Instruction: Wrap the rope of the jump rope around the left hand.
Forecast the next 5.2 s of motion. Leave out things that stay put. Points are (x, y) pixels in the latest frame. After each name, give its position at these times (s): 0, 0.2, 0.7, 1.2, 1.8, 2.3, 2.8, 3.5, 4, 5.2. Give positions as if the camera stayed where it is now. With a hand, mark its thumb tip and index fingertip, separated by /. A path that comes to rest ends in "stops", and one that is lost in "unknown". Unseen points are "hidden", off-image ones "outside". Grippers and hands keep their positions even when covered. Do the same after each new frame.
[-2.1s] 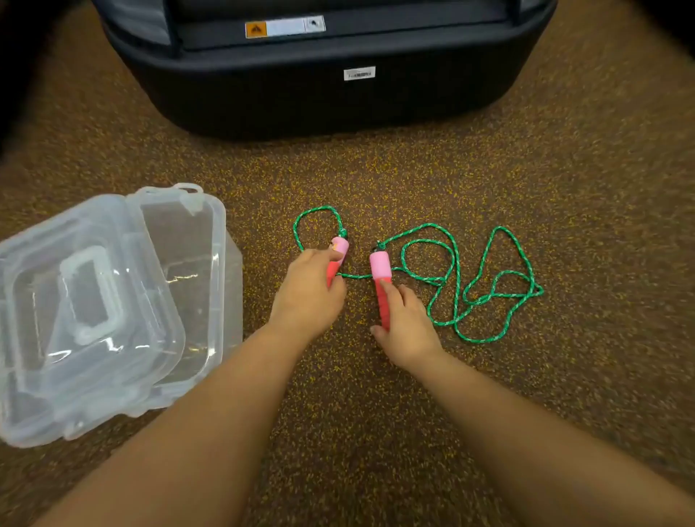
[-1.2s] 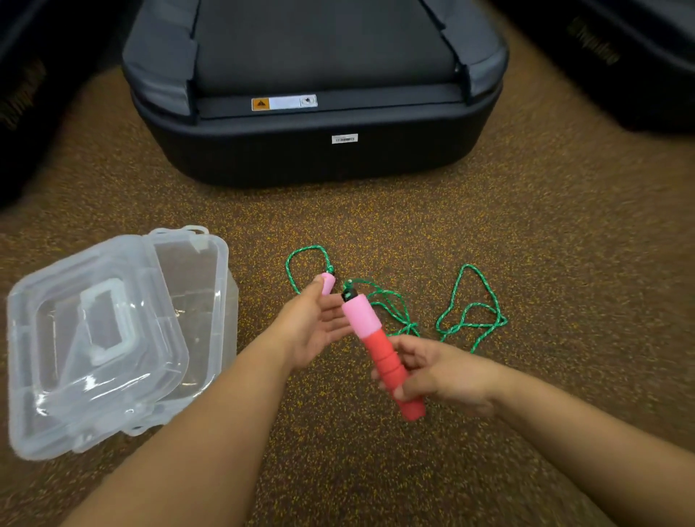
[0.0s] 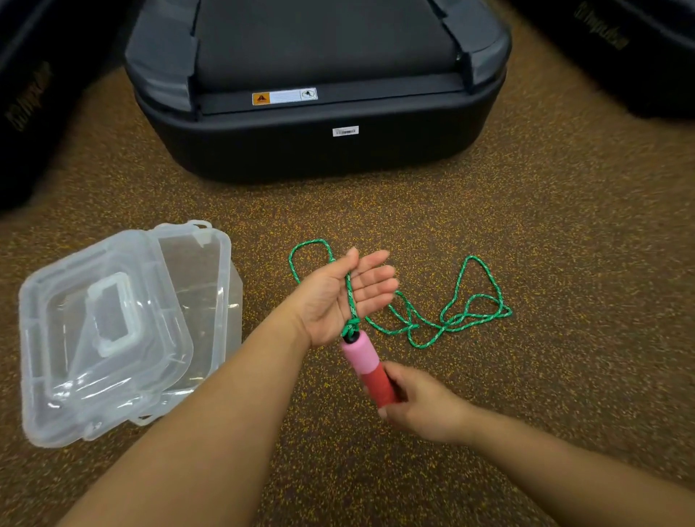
green jump rope with red and pink handles: (364, 324) (362, 321) (349, 306) (354, 288) (355, 289) (371, 288) (343, 273) (359, 281) (351, 272) (336, 267)
left hand: (357, 253)/(389, 262) (361, 249)/(393, 259) (373, 268)/(400, 288) (324, 226)/(356, 230) (333, 214)/(397, 291) (391, 218)/(420, 234) (302, 196)/(348, 211) (357, 195)/(372, 277) (342, 203)/(378, 211) (324, 187)/(354, 193)
right hand: (377, 416)/(366, 388) (377, 398)/(363, 365) (387, 302)/(376, 261) (383, 312)/(375, 327) (373, 257)/(372, 270) (391, 242)/(381, 258) (364, 289)/(359, 309) (394, 228)/(395, 241) (367, 289)/(362, 308) (368, 278)/(363, 301)

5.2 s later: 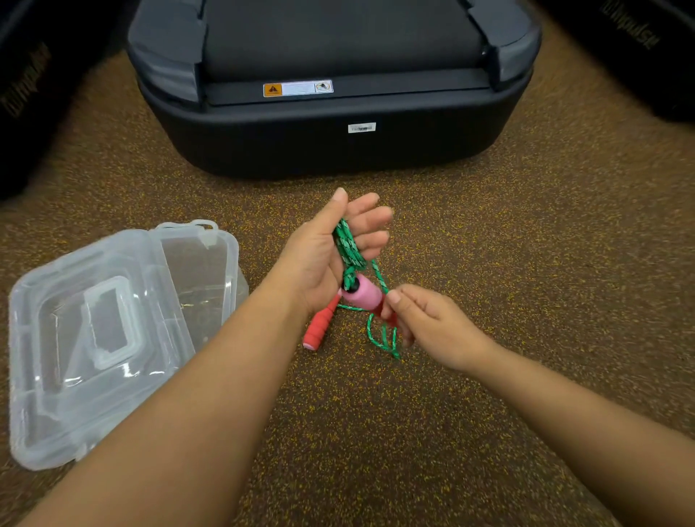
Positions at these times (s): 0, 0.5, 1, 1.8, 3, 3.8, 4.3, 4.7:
green jump rope with red and pink handles: (356, 280) (368, 288) (365, 297) (328, 272) (350, 284) (363, 292) stops
left hand: (347, 192)/(379, 200) (370, 213)/(399, 257) (392, 240)/(380, 268) (300, 174)/(300, 205) (344, 193)/(358, 217) (384, 217)/(410, 270) (379, 227)/(373, 257) (383, 223)/(378, 251)
right hand: (389, 293)/(384, 318) (398, 243)/(398, 278) (415, 246)/(414, 275) (532, 301)/(509, 307) (411, 289)/(401, 301) (407, 207)/(411, 243) (424, 242)/(416, 227) (440, 231)/(431, 244)

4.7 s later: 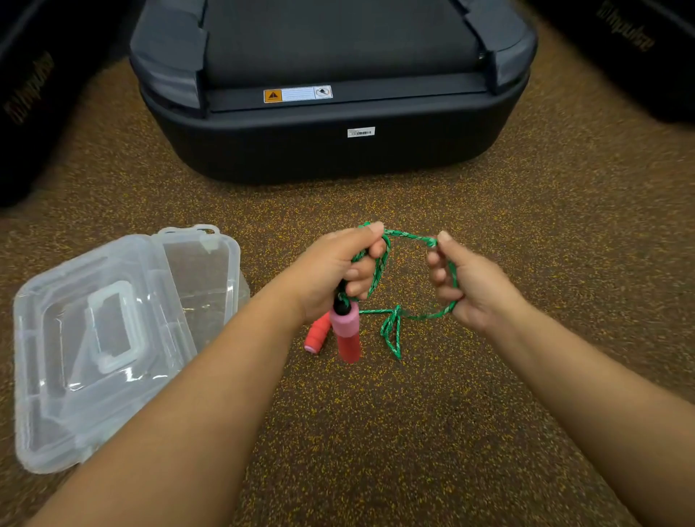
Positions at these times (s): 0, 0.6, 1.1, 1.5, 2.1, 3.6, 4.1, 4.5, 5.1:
green jump rope with red and pink handles: (361, 293) (349, 283) (346, 276) (342, 273) (359, 286) (357, 293) (347, 271) (342, 272) (335, 259)
left hand: (383, 227)/(378, 254) (341, 201)/(349, 221) (324, 196)/(336, 209) (335, 198)/(352, 207) (395, 215)/(416, 286) (397, 225)/(390, 259) (345, 183)/(350, 214) (339, 193)/(340, 219) (327, 174)/(333, 202)
right hand: (439, 234)/(430, 247) (382, 279)/(382, 294) (395, 282)/(386, 322) (340, 309)/(356, 359) (408, 201)/(421, 241) (423, 214)/(434, 262) (421, 251)/(418, 231) (462, 210)/(458, 197) (439, 264)/(425, 279)

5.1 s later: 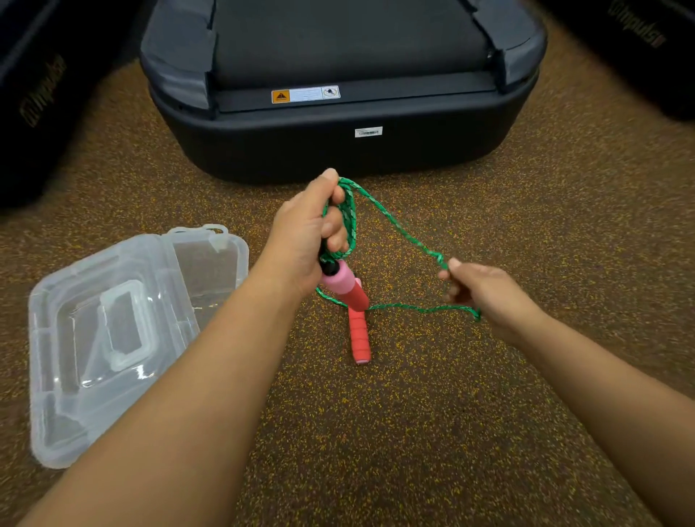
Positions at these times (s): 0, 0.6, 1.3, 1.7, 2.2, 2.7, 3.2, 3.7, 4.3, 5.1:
green jump rope with red and pink handles: (343, 259) (358, 266) (367, 277) (368, 273) (367, 273) (375, 280) (361, 258) (360, 243) (378, 236) (381, 275)
left hand: (337, 174)/(342, 202) (349, 178)/(357, 204) (387, 209)/(394, 257) (407, 241)/(413, 256) (395, 244)/(395, 253) (412, 220)/(411, 244) (352, 171)/(378, 180) (349, 186)/(359, 182) (405, 214)/(400, 241) (406, 268)/(425, 251)
right hand: (448, 264)/(434, 279) (416, 253)/(399, 270) (394, 276)/(392, 260) (431, 222)/(418, 207) (419, 243)/(417, 246) (440, 207)/(435, 244) (438, 232)/(436, 230) (397, 267)/(395, 269) (401, 263)/(401, 267) (430, 260)/(422, 231)

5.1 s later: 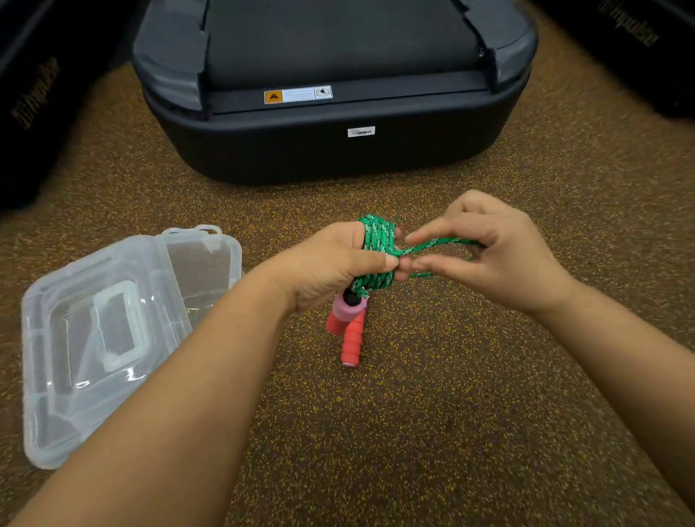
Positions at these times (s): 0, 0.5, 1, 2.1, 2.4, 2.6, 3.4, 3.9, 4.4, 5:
green jump rope with red and pink handles: (369, 274) (387, 276) (389, 279) (350, 228) (345, 222) (341, 222) (381, 247) (330, 212) (365, 248) (392, 266)
left hand: (395, 266)/(414, 249) (405, 291)/(418, 275) (399, 282)/(410, 278) (336, 169)/(351, 161) (331, 158)/(344, 163) (307, 155)/(352, 169) (378, 182)/(394, 214) (287, 142)/(318, 144) (370, 199)/(389, 233) (400, 201)/(393, 240)
right hand: (416, 258)/(408, 229) (407, 230)/(411, 232) (426, 202)/(451, 247) (407, 236)/(406, 235) (377, 260)/(374, 284) (377, 249)/(359, 288) (427, 195)/(426, 236) (390, 267)/(382, 295) (387, 230)/(376, 263) (424, 215)/(413, 229)

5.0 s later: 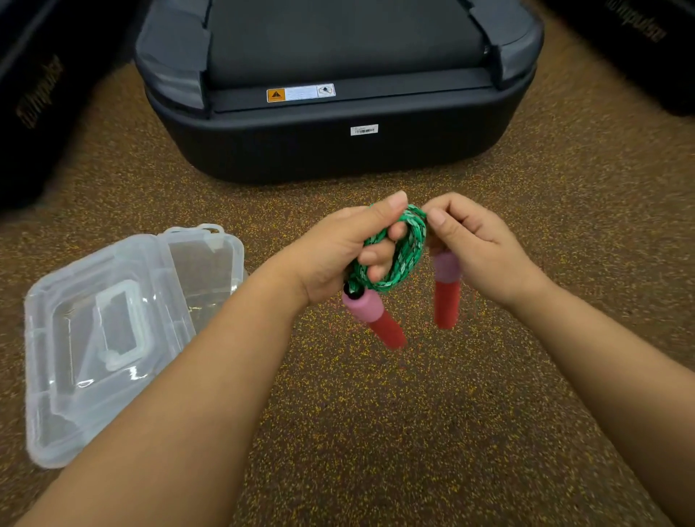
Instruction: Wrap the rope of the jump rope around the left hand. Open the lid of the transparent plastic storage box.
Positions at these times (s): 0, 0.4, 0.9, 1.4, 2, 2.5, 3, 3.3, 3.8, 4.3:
green jump rope with red and pink handles: (396, 266) (386, 266) (382, 276) (362, 244) (323, 235) (295, 245) (285, 275) (265, 293) (267, 304) (247, 320)
transparent plastic box lid with handle: (113, 341) (113, 341) (113, 341) (113, 341) (113, 341) (113, 341) (113, 341) (112, 344) (121, 343) (80, 355)
left hand: (405, 199)/(397, 240) (402, 178)/(381, 231) (397, 278)/(404, 259) (342, 215)/(357, 188) (302, 221)/(306, 202) (287, 268)/(242, 194) (113, 316)/(119, 280) (154, 330)/(117, 303) (213, 349)/(137, 306) (166, 368)/(116, 316)
right hand: (428, 214)/(417, 228) (388, 226)/(366, 233) (389, 250)/(379, 246) (364, 213)/(358, 203) (287, 201)/(296, 171) (264, 192)/(275, 192) (271, 196)/(275, 218) (249, 217)/(254, 235) (248, 230)/(254, 249) (219, 251)/(231, 267)

